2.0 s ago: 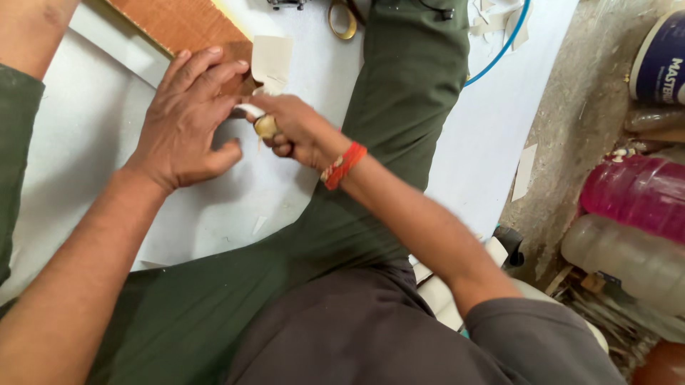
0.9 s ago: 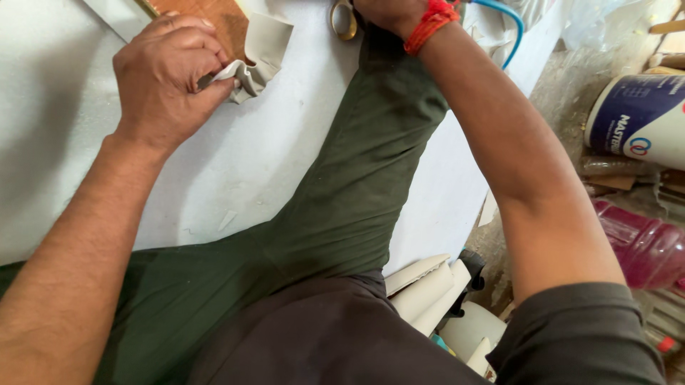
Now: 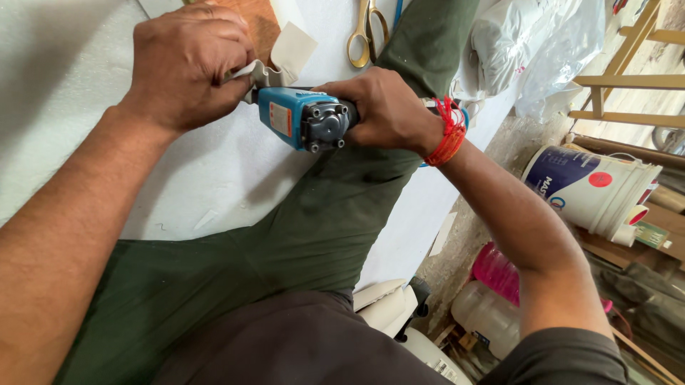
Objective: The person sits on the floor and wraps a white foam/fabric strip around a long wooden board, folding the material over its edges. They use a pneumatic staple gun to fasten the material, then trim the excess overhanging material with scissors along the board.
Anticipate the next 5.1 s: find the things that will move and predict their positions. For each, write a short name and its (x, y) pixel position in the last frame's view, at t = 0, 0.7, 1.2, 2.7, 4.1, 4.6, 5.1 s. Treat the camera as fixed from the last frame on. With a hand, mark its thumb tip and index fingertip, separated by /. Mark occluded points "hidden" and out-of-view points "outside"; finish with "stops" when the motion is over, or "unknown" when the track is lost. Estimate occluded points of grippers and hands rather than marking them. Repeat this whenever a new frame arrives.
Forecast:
long wooden board: (257, 21) (252, 11) (248, 11) outside outside outside outside
white fabric sheet: (289, 53) (287, 51) (291, 48) outside outside outside outside
blue pneumatic staple gun: (310, 118) (306, 114) (308, 108) (437, 165) stops
left hand: (253, 68)/(226, 75) (246, 67)/(227, 71) (244, 65)/(228, 81) (230, 40)/(228, 28) outside outside outside
right hand: (341, 128)/(310, 93) (339, 125)/(317, 96) (338, 118)/(315, 86) (338, 113)/(324, 96) (284, 179)/(269, 183) (283, 171)/(269, 178) (288, 162)/(271, 169)

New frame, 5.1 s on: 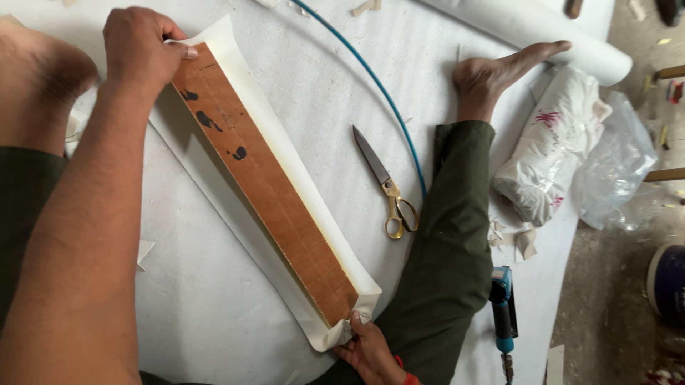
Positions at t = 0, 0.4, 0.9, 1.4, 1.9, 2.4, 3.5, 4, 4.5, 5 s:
long wooden board: (268, 190) (316, 209) (303, 189) (265, 161) (249, 145) (265, 168) (283, 267) stops
white fabric sheet: (300, 180) (322, 160) (341, 194) (311, 187) (286, 134) (298, 153) (283, 297) (289, 306) (289, 304) (282, 301)
left hand: (202, 44)/(188, 32) (127, 175)/(131, 177) (287, 349)/(273, 361) (298, 309)/(290, 322) (276, 256)/(268, 264) (283, 170)/(273, 169) (258, 290)/(248, 300) (281, 302)/(273, 307) (272, 302)/(265, 305) (256, 309)/(254, 312)
right hand: (358, 312)/(344, 318) (519, 224)/(513, 217) unknown

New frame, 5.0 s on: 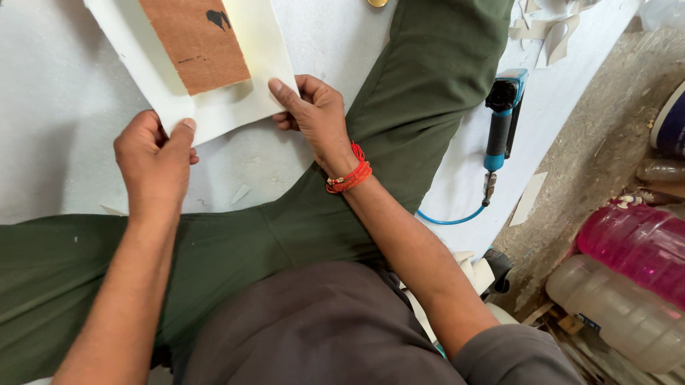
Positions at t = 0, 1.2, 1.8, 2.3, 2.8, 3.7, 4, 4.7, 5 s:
gold-handled scissors: (378, 3) (378, 3) (378, 3) (378, 3) (392, 37) (411, 85) (379, 82) (363, 83) (360, 84)
left hand: (190, 119)/(190, 124) (164, 116)/(157, 111) (224, 116)/(232, 126) (290, 96)/(301, 108) (287, 90)/(301, 105) (293, 101)/(302, 110) (293, 105)/(303, 113) (297, 108)/(307, 115) (299, 110)/(307, 122)
right hand: (275, 81)/(275, 91) (273, 92)/(279, 112) (319, 59)/(323, 61) unknown

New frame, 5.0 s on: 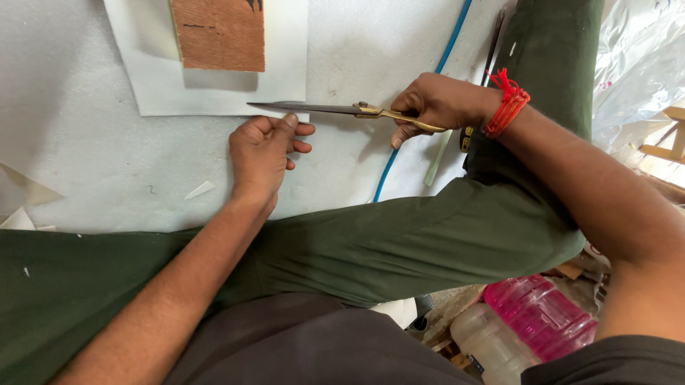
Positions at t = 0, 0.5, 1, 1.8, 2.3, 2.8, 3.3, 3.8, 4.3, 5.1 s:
white fabric sheet: (221, 93) (220, 89) (221, 89) (223, 89) (220, 83) (220, 83) (249, 81) (229, 70) (214, 68) (215, 76)
gold-handled scissors: (364, 110) (333, 106) (322, 104) (289, 108) (282, 104) (417, 46) (427, 46) (439, 46) stops
thin white fabric offcut: hidden hidden (303, 121) (289, 124) (296, 121) (39, 57) outside stops
left hand: (293, 116)/(298, 131) (294, 118)/(303, 129) (297, 118)/(303, 132) (298, 118)/(309, 120) (308, 123)/(310, 140) (67, 135)/(77, 107) (201, 109)/(191, 101) (194, 106)/(178, 85) (155, 50)/(120, 49) (195, 69)/(191, 78)
right hand: (394, 148)/(420, 130) (363, 147)/(392, 119) (354, 145)/(381, 114) (331, 158)/(352, 120) (317, 145)/(331, 115) (392, 55)/(410, 73) (398, 18)/(415, 10) (285, 56)/(305, 71) (279, 52)/(295, 62) (252, 75)/(252, 97)

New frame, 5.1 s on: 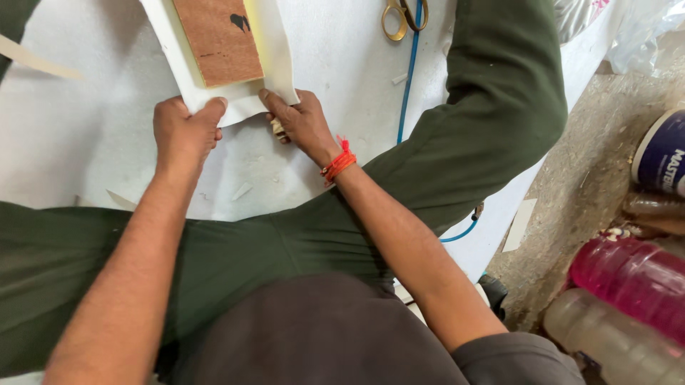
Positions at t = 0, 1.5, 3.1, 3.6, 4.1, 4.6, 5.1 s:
long wooden board: (219, 41) (218, 41) hidden (249, 35) (249, 28) (249, 20) outside
white fabric sheet: (238, 102) (276, 73) (261, 115) (267, 120) (272, 108) (267, 88) (256, 77)
left hand: (223, 100)/(222, 110) (250, 103)/(253, 85) unknown
right hand: (265, 94)/(269, 113) (264, 89)/(263, 107) (274, 103)/(281, 127) (279, 127)/(287, 153) (278, 113)/(284, 142) (271, 84)/(276, 112) (262, 62)/(269, 93)

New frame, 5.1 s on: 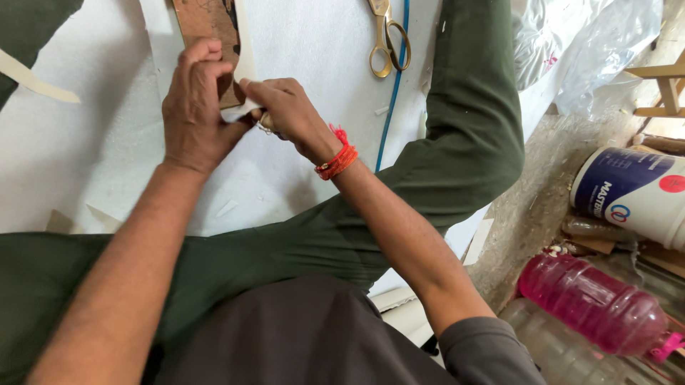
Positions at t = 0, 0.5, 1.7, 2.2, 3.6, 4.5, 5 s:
long wooden board: (208, 26) (205, 12) (214, 20) (225, 32) (243, 30) (236, 23) (238, 29)
white fabric sheet: (242, 96) (243, 82) (250, 78) (252, 82) (271, 75) (266, 70) (260, 69)
blue pneumatic staple gun: hidden hidden hidden hidden (324, 102) (315, 97) (306, 91)
left hand: (256, 106)/(226, 72) (247, 89)/(243, 79) (240, 83)/(224, 90) (244, 81)/(228, 78) (253, 68)/(250, 71) (249, 68)/(249, 67) (243, 70)/(250, 69)
right hand: (247, 82)/(253, 111) (247, 68)/(242, 54) (464, 0)/(475, 21) (430, 169)/(424, 165) (347, 104)/(313, 74) (332, 95)/(296, 68) (325, 89)/(290, 66)

